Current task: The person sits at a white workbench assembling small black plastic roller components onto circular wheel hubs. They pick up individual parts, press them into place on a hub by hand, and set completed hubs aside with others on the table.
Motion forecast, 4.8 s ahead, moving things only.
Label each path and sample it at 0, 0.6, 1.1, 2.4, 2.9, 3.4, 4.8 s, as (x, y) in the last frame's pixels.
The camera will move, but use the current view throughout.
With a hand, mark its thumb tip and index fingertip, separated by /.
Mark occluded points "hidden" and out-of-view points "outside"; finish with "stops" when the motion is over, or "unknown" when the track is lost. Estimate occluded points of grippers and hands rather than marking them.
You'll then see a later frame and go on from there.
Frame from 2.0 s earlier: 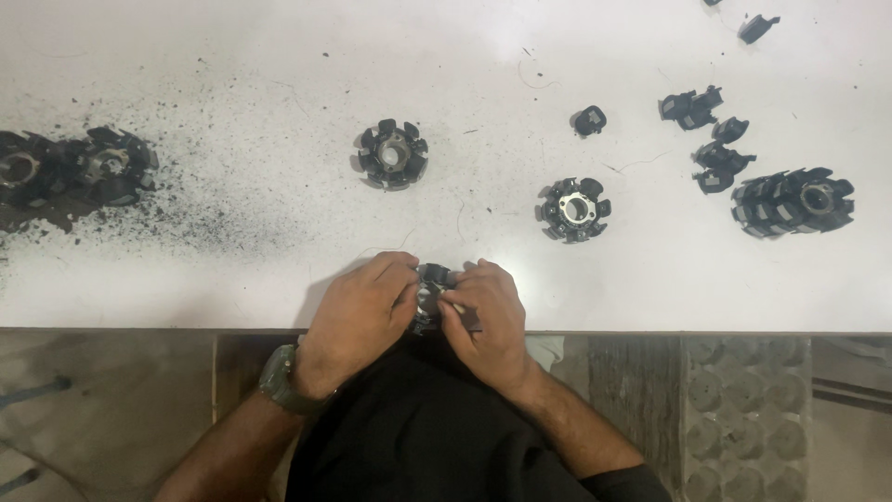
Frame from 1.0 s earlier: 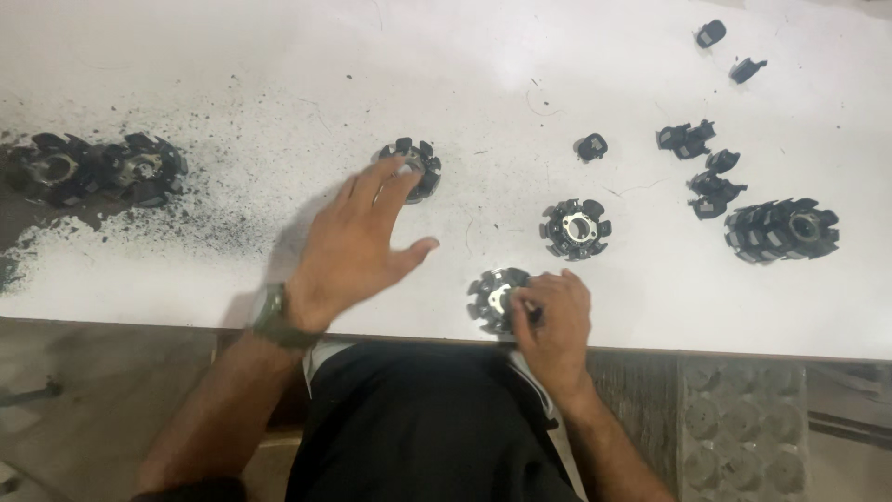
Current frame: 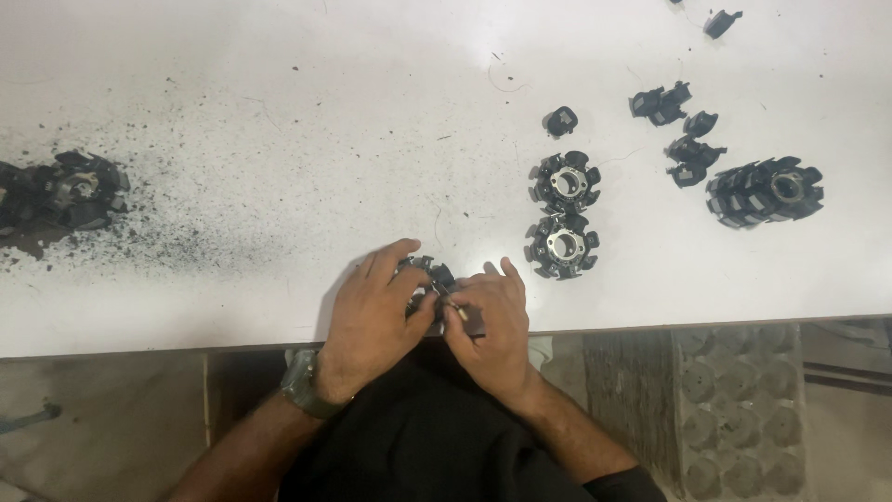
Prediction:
black stator hub with metal center: (425, 290) (427, 292) (428, 294) (424, 298) (425, 302) (427, 304) (563, 241)
small scraping blade tool: (464, 315) (465, 308) (469, 312) (464, 305) (460, 312) (459, 322) (649, 289)
left hand: (429, 297)/(422, 276) (433, 301)/(430, 288) (429, 293)/(423, 289) (416, 298)/(413, 280) (414, 286)/(413, 272) (406, 299)/(402, 292) (551, 278)/(567, 201)
right hand: (452, 308)/(458, 297) (452, 301)/(456, 291) (453, 306)/(457, 294) (450, 292)/(456, 283) (444, 301)/(449, 292) (439, 312)/(444, 302) (646, 295)/(666, 294)

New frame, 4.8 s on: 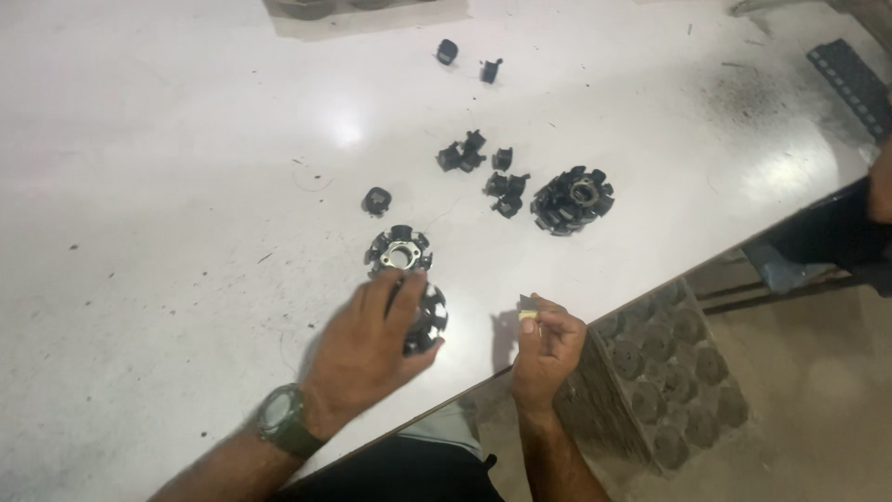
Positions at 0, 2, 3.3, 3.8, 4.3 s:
black stator hub with metal center: (414, 317) (555, 220) stops
black stator hub with metal center: hidden hidden (174, 417) (174, 417) (215, 412)
small scraping blade tool: (528, 312) (479, 312) (432, 312) (409, 318) (411, 316)
left hand: (433, 343)/(416, 268) (211, 418)/(186, 399) (30, 324)/outside (13, 437)/outside (238, 465)/(165, 380)
right hand: (529, 319)/(544, 311) (491, 329)/(489, 318) (444, 330)/(441, 321) (424, 327)/(416, 325) (419, 325)/(411, 326)

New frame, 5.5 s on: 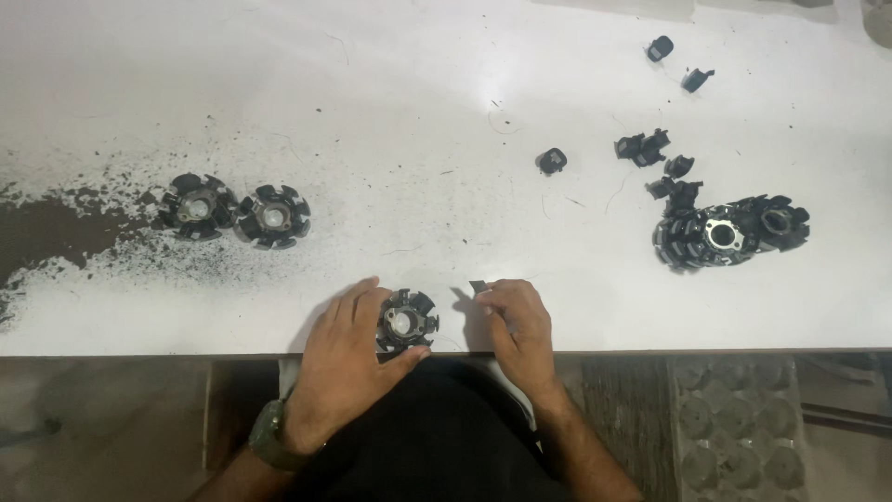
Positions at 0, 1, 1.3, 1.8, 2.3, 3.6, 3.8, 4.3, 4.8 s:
small scraping blade tool: (481, 289) (423, 305) (419, 298) (448, 330) (444, 338) (453, 339) (449, 329) (445, 327) (441, 343)
left hand: (422, 353)/(388, 296) (314, 345)/(301, 333) (403, 347)/(406, 314) (413, 334)/(409, 306) (410, 329)/(405, 314) (410, 317)/(401, 301) (403, 313)/(399, 297) (406, 327)/(407, 308) (396, 323)/(394, 313)
right hand: (489, 308)/(480, 297) (405, 306)/(415, 303) (411, 307)/(420, 296) (439, 332)/(445, 313) (430, 332)/(432, 319) (439, 329)/(441, 319) (438, 321)/(441, 311) (430, 321)/(432, 309) (424, 337)/(427, 325)

